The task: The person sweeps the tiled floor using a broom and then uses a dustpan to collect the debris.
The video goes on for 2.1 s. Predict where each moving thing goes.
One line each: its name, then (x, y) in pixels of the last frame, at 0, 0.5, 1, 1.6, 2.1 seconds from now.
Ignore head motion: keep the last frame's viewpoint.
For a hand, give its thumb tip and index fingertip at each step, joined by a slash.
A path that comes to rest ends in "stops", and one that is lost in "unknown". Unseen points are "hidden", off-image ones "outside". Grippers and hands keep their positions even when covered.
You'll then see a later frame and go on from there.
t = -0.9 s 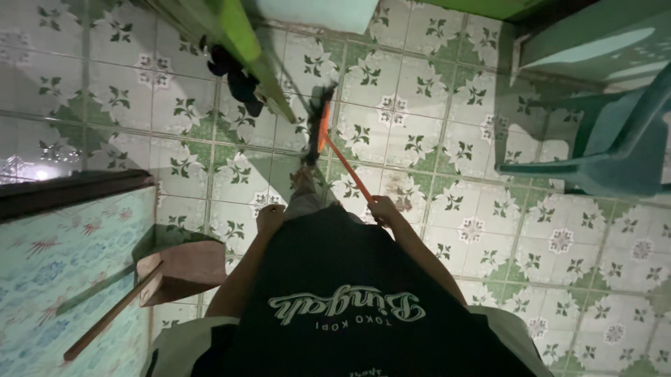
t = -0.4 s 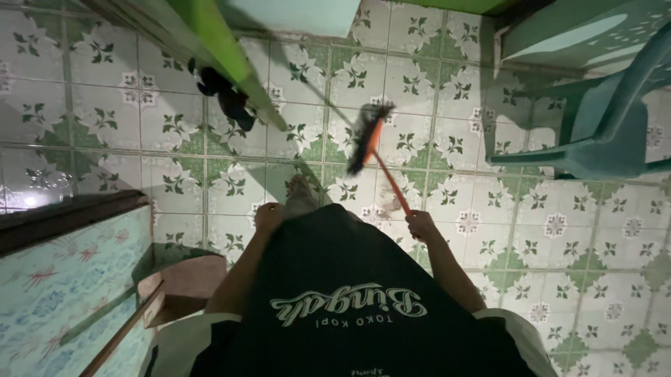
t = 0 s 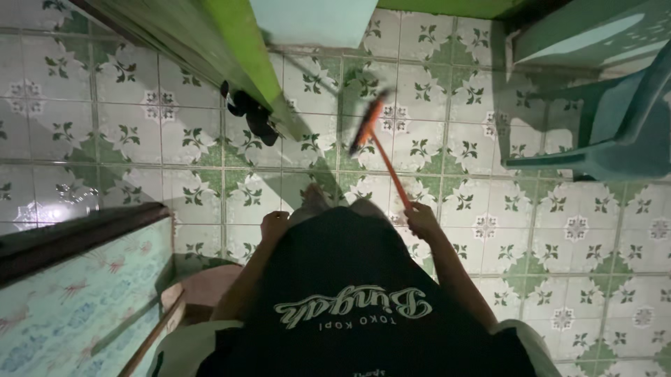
orange broom with black bristles: (379, 147) (314, 106) (356, 122) (365, 125) (313, 89)
left hand: (290, 211)/(287, 211) (288, 200)/(285, 203) (294, 198)/(293, 198) (303, 189)/(300, 193) (338, 159)/(341, 153)
right hand: (406, 210)/(406, 206) (351, 162)/(349, 159) (385, 174)/(381, 172) (404, 188)/(402, 183) (354, 137)/(353, 132)

